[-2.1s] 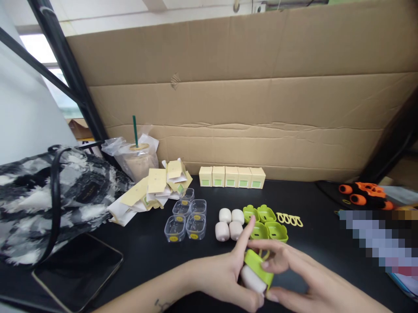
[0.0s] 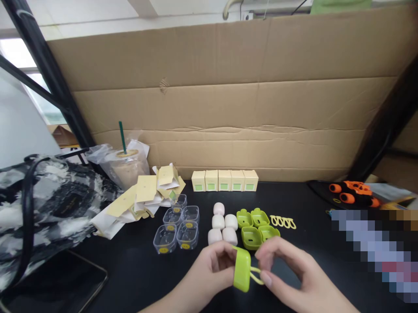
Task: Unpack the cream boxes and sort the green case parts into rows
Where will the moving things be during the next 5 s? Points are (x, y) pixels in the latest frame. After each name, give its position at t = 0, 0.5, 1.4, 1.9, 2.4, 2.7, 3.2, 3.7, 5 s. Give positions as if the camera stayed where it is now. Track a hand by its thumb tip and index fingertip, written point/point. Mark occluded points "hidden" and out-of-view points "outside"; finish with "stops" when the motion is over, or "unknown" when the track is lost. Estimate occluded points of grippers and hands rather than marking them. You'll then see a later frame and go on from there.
green case lid: (242, 269) (245, 272) (353, 255) (409, 220) (374, 214) (302, 207) (240, 207) (244, 207) (244, 207)
yellow loop strap: (257, 276) (255, 272) (278, 218) (304, 224) (300, 224) stops
cream box with green label: (251, 181) (251, 181) (251, 181) (251, 181) (251, 181) (251, 181) (251, 181) (250, 180) (230, 216)
left hand: (250, 270)/(242, 261) (256, 282)/(244, 267) (282, 222)/(276, 221) (312, 220)/(305, 216) (305, 208)/(298, 202) (279, 188)/(278, 180) outside outside (226, 227)/(231, 195)
right hand: (261, 269)/(258, 264) (253, 272)/(260, 282) (313, 247)/(329, 222) (359, 215)/(402, 193) (344, 212)/(365, 188) (290, 207)/(290, 201) (237, 199)/(238, 195) (247, 177)/(246, 170) (265, 258)/(265, 245)

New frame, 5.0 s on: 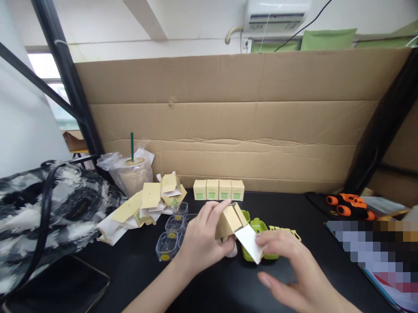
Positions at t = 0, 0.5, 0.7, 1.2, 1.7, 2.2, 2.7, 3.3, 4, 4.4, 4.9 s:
cream box with green label: (231, 223) (240, 221) (245, 228) (241, 223) (241, 218) (246, 225) (241, 220) (202, 188) (233, 224) (234, 225) (235, 227)
green case lid: hidden (242, 229) (250, 238) (249, 240) (252, 243) (255, 259) (254, 249) (262, 270) (248, 269) stops
clear case base with yellow sticker: hidden hidden hidden hidden hidden hidden hidden (246, 272) (246, 284) stops
yellow loop strap: hidden hidden hidden (256, 254) (259, 257) (260, 259) (262, 262) (269, 260) hidden hidden hidden
left hand: (227, 235)/(232, 203) (229, 234)/(235, 240) (238, 242)/(245, 249) (230, 234)/(237, 240) (226, 240)/(240, 253) (234, 250)/(248, 253) (228, 231)/(242, 225) (205, 199)/(185, 175) (226, 214)/(222, 211) (235, 222)/(239, 222) (235, 221)/(242, 223)
right hand: (264, 264)/(263, 251) (259, 258)/(246, 241) (262, 248)/(250, 238) (265, 254)/(259, 256) (272, 259)/(263, 266) (276, 270)/(256, 270) (271, 259)/(261, 264) (269, 255)/(276, 265) (258, 258)/(246, 244) (261, 256)/(244, 247) (264, 261)/(250, 265)

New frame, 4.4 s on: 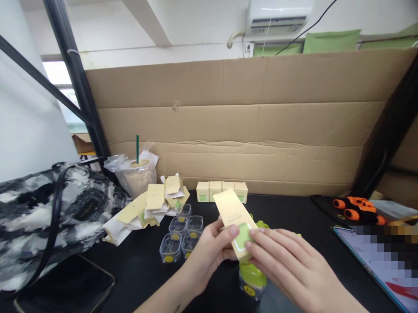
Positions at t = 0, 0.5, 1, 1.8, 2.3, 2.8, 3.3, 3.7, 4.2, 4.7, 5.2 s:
cream box with green label: (238, 227) (239, 229) (238, 227) (240, 238) (298, 195) (305, 205) (310, 205) stops
green case lid: (252, 274) (252, 274) hidden hidden (253, 266) (254, 268) (252, 268) (237, 230) (195, 188) (215, 197) (249, 229)
clear case base with yellow sticker: (250, 289) (250, 289) (250, 289) (250, 289) (254, 292) (252, 286) (257, 290) (254, 269) (231, 245) (214, 226) (200, 211)
pale pink rounded insert: hidden hidden hidden hidden hidden hidden hidden hidden (199, 197) (214, 211) (250, 241)
yellow loop strap: hidden hidden hidden hidden (250, 258) (251, 257) (249, 255) (227, 220) (236, 219) (244, 218) (251, 217)
left hand: (238, 225)/(243, 225) (239, 223)/(245, 226) (232, 217)/(228, 220) (242, 229)/(234, 215) (262, 285)/(258, 253) (260, 301)/(265, 252) (264, 296)/(263, 256) (245, 241)/(235, 219) (194, 189)/(199, 188) (208, 199)/(215, 199) (249, 226)/(243, 225)
right hand: (265, 260)/(248, 250) (268, 265)/(254, 268) (267, 272)/(247, 265) (268, 266)/(245, 260) (309, 199)/(305, 199) (311, 212)/(309, 205) (268, 304)/(270, 270) (267, 276)/(258, 244) (200, 200)/(200, 195) (207, 196)/(206, 190) (248, 250)/(246, 226)

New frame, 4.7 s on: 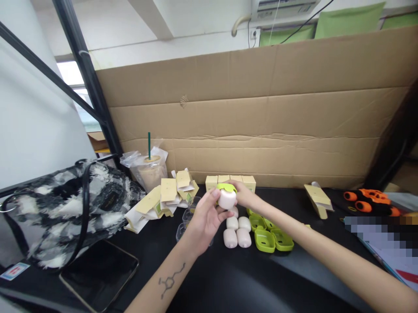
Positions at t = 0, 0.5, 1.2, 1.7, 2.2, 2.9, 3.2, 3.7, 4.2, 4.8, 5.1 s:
green case lid: (227, 188) (259, 218) (260, 238) (263, 242) (268, 248) (291, 205) (290, 206) (284, 204) (251, 226) (251, 235) (261, 243)
clear case base with yellow sticker: (221, 214) (209, 202) stops
pale pink rounded insert: (227, 200) (261, 227) (256, 246) (258, 251) (264, 261) (245, 204) (244, 208) stops
yellow loop strap: (254, 207) (261, 206) hidden hidden (272, 237) (291, 203) (290, 205) (284, 203) (261, 223) (261, 232) (265, 242)
left hand: (220, 190)/(226, 190) (259, 214)/(253, 214) (274, 252)/(255, 215) (277, 262)/(264, 219) (285, 283)/(276, 236) (248, 210)/(248, 203) (246, 214)/(248, 207) (244, 202)/(243, 197) (258, 229)/(261, 228) (260, 235)/(252, 235) (269, 247)/(261, 242)
right hand: (217, 188)/(216, 182) (258, 236)/(256, 214) (278, 259)/(257, 240) (280, 265)/(256, 246) (284, 271)/(261, 233) (296, 208)/(283, 190) (294, 209)/(281, 191) (287, 207)/(282, 188) (267, 229)/(257, 221) (262, 236)/(258, 238) (264, 258)/(247, 234)

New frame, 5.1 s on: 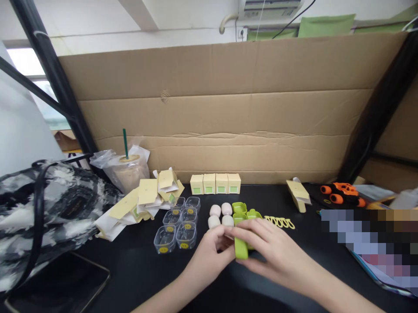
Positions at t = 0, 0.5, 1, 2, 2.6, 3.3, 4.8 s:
green case lid: (241, 244) (256, 197) (250, 204) stops
yellow loop strap: (245, 243) (250, 261) (256, 272) (258, 231) (300, 225) hidden (294, 223)
cream box with green label: (234, 183) (234, 183) (234, 183) (234, 183) (234, 183) (233, 185) (228, 233)
left hand: (248, 248)/(241, 243) (247, 265)/(245, 261) (252, 278)/(251, 274) (245, 258)/(238, 243) (260, 288)/(251, 279) (263, 300)/(252, 287) (229, 247)/(228, 241)
right hand: (244, 259)/(227, 236) (253, 195)/(257, 196) (250, 202)/(250, 198) (258, 237)/(257, 234) (290, 224)/(290, 222) (230, 185)/(229, 178) (260, 264)/(241, 260)

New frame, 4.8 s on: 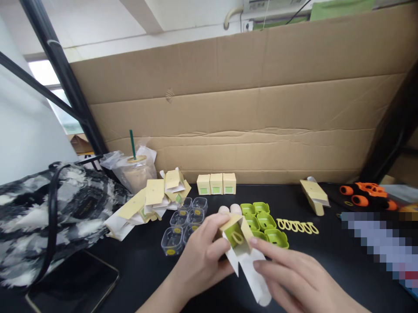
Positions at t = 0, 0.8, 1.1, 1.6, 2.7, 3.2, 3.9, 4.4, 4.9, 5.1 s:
cream box with green label: (238, 237) (228, 224) (232, 227) (209, 204) (246, 213) (246, 222) (239, 236) (273, 181) (284, 193) (284, 194)
green-lidded clear case: (236, 236) (246, 245) (246, 254) (257, 245) (250, 293) (250, 293) (250, 293) (250, 293) (253, 283) (252, 278)
left hand: (239, 252)/(237, 246) (225, 248)/(243, 254) (228, 250)/(239, 266) (208, 216)/(201, 200) (241, 207)/(238, 206) (243, 206)/(232, 208) (247, 211)/(223, 196) (227, 195)/(223, 192) (261, 304)/(267, 270) outside/(265, 267)
right hand: (274, 274)/(253, 269) (270, 269)/(260, 273) (271, 271)/(252, 265) (276, 240)/(271, 242) (275, 245)/(260, 243) (280, 261)/(259, 255) (266, 263)/(247, 248) (282, 191)/(273, 187) (285, 205)/(285, 197) (280, 205)/(278, 185)

